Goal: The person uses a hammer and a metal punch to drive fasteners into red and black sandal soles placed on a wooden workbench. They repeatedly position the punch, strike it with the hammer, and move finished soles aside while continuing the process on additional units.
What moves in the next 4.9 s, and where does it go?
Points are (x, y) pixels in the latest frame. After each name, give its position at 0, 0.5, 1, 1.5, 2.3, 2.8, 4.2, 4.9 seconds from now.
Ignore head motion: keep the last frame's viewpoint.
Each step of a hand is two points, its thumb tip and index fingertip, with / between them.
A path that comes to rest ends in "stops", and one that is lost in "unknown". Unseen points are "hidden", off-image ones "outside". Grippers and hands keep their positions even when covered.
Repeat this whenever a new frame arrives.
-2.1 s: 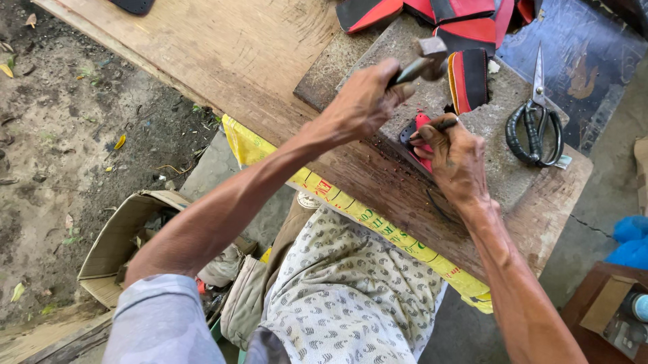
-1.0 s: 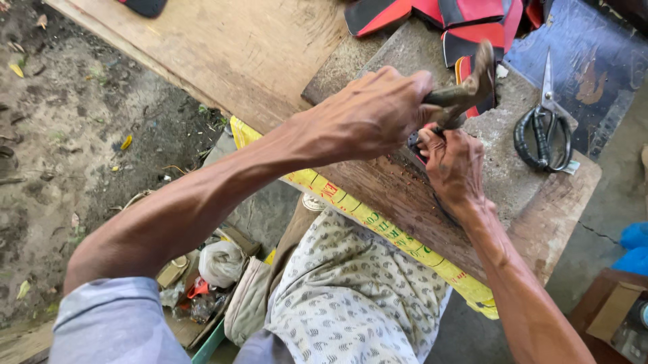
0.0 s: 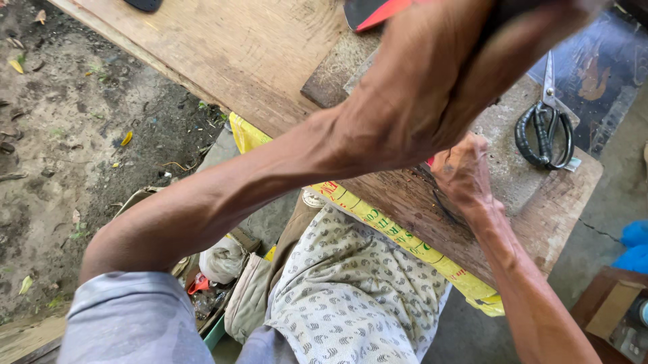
claw hammer: (526, 8) (411, 83) (407, 81) (407, 83) (478, 25) (440, 89) (400, 116) (408, 89)
metal punch: (488, 139) (515, 145) (500, 144) (438, 126) (432, 124) (437, 121) (450, 125) (452, 136)
red and black sole piece with punched holes: (430, 161) (430, 161) (433, 135) (421, 129) stops
left hand: (470, 112)/(459, 94) (404, 117)/(400, 98) (407, 123)/(395, 96) (405, 118)/(392, 100) (464, 73)/(435, 64) (421, 112)/(403, 107) (388, 125)/(370, 122) (390, 115)/(384, 103)
right hand: (439, 131)/(438, 139) (511, 130)/(503, 138) (495, 134)/(489, 141) (429, 124)/(432, 126) (420, 122)/(421, 130) (426, 121)/(428, 125) (435, 122)/(440, 131) (441, 133)/(439, 138)

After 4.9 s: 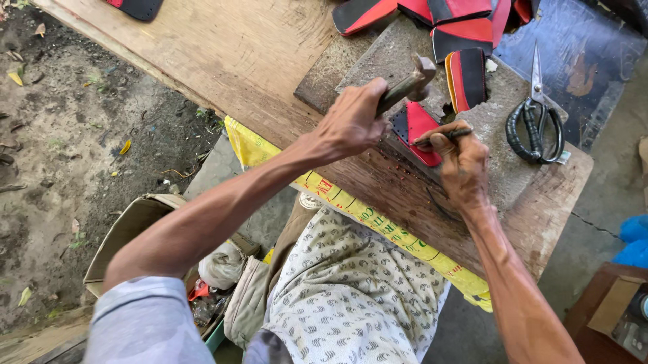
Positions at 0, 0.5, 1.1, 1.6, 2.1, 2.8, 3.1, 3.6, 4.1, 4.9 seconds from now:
claw hammer: (399, 91) (401, 89) (400, 73) (400, 71) (434, 104) (426, 90) (414, 94) (410, 90) (455, 18) (427, 102)
metal punch: (443, 136) (462, 136) (432, 132) (432, 129) (426, 130) (433, 129) (436, 123) (439, 130) (432, 132) (422, 136)
left hand: (382, 117)/(376, 105) (397, 134)/(385, 101) (397, 106)/(378, 90) (407, 94)/(377, 78) (431, 110)/(405, 101) (412, 112)/(393, 100) (403, 113)/(383, 104) (402, 109)/(378, 99) (494, 87)/(476, 64) (427, 115)/(408, 104)
right hand: (433, 134)/(431, 138) (461, 128)/(458, 135) (423, 129)/(420, 136) (423, 126)/(421, 133) (418, 128)/(417, 127) (425, 127)/(421, 131) (425, 123)/(428, 118) (431, 127)/(430, 132) (429, 131)/(424, 132) (421, 130)/(421, 132)

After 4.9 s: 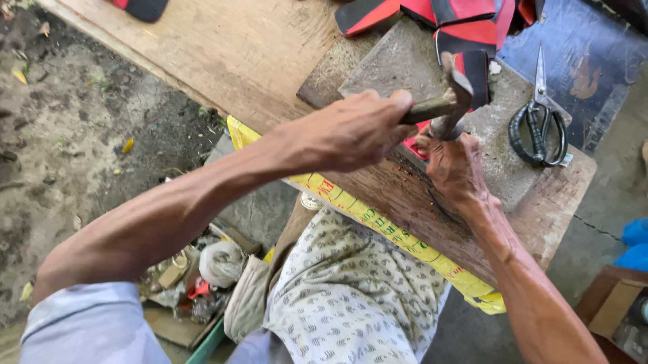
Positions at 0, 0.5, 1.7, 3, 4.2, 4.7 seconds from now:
claw hammer: (429, 109) (393, 128) (384, 127) (377, 98) (507, 36) (440, 105)
metal punch: (425, 142) (482, 117) (543, 93) (443, 143) (436, 139) (438, 136)
left hand: (429, 122)/(410, 111) (377, 143)/(367, 131) (373, 141)/(355, 136) (375, 112)/(361, 112) (465, 98)/(433, 86) (423, 121)/(398, 118)
right hand: (425, 135)/(425, 137) (474, 108)/(466, 118) (534, 82)/(529, 83) (435, 141)/(433, 145) (431, 137)/(427, 139) (435, 138)/(432, 140)

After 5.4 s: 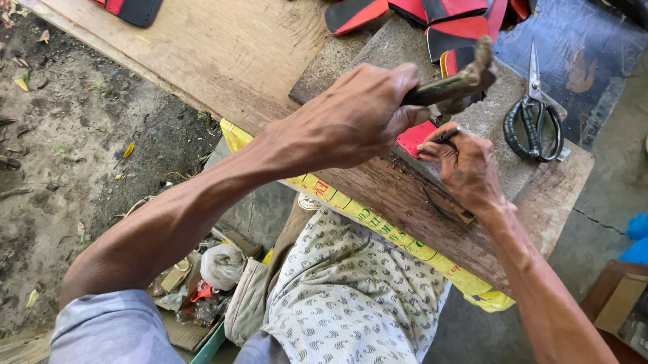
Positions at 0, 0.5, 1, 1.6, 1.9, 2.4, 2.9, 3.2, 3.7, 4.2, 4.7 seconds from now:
claw hammer: (437, 91) (473, 74) (418, 113) (387, 87) (386, 99) (380, 99) (386, 108) (380, 77) (426, 74) (517, 28) (413, 98)
metal punch: (439, 140) (437, 139) (442, 140) (457, 138) (463, 127) (435, 131) (438, 136) (433, 132) (433, 131) (432, 128) (430, 126)
red and black sole piece with punched holes: (415, 138) (415, 138) (415, 138) (415, 138) (421, 129) (402, 132) stops
left hand: (432, 111)/(404, 101) (462, 98)/(439, 90) (407, 128)/(388, 128) (400, 95)/(396, 97) (398, 106)/(394, 108) (389, 111)/(381, 113) (397, 116)/(391, 120) (387, 96)/(368, 96) (427, 101)/(396, 99) (466, 87)/(491, 37) (401, 120)/(382, 119)
right hand: (431, 139)/(428, 144) (431, 141)/(430, 143) (433, 140)/(431, 133) (454, 136)/(453, 140) (456, 123)/(452, 123) (425, 128)/(424, 133) (427, 135)/(427, 138) (426, 132)/(423, 136) (423, 131)/(419, 135) (431, 141)/(433, 144) (419, 127)/(421, 128)

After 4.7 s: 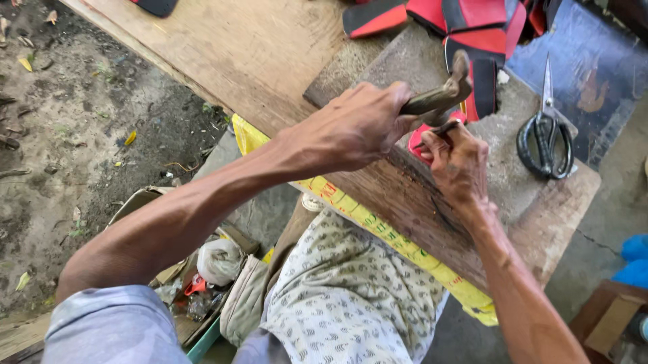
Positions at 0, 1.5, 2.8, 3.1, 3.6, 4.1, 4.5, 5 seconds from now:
claw hammer: (427, 101) (402, 95) (435, 105) (426, 101) (506, 31) (438, 99) (434, 99) (459, 119)
metal punch: (439, 130) (442, 130) (442, 132) (446, 134) (441, 132) (451, 135) (449, 140) (443, 149)
left hand: (414, 123)/(394, 121) (395, 112)/(373, 106) (416, 122)/(401, 122) (416, 120)/(395, 111) (485, 69)/(474, 47) (420, 116)/(397, 114) (426, 119)/(401, 111) (465, 125)/(438, 116)
right hand: (429, 131)/(431, 133) (431, 127)/(431, 134) (434, 130)/(433, 130) (434, 130)/(437, 135) (428, 134)/(428, 142) (434, 131)/(436, 136) (438, 136)/(440, 143) (437, 139)/(433, 145)

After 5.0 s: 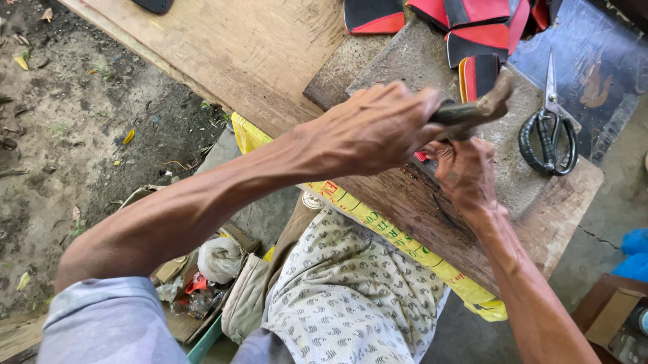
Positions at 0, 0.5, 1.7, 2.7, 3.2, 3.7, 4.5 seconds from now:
claw hammer: (458, 113) (451, 112) (394, 120) (473, 93) (509, 20) (401, 95) (331, 105)
metal punch: (441, 145) hidden (453, 142) (447, 143) (450, 143) (452, 143) (452, 128)
red and black sole piece with punched holes: (422, 154) (422, 154) (422, 154) (422, 154) (422, 154) (422, 154) (385, 56)
left hand: (464, 119)/(436, 111) (444, 120)/(421, 121) (382, 133)/(368, 124) (462, 119)/(437, 107) (491, 97)/(485, 65) (391, 106)/(379, 102) (395, 88)/(379, 65)
right hand: (436, 134)/(431, 141) (432, 137)/(433, 140) (445, 140)/(440, 146) (437, 144)/(436, 151) (445, 146)/(443, 149) (450, 139)/(446, 145) (452, 103)/(443, 102)

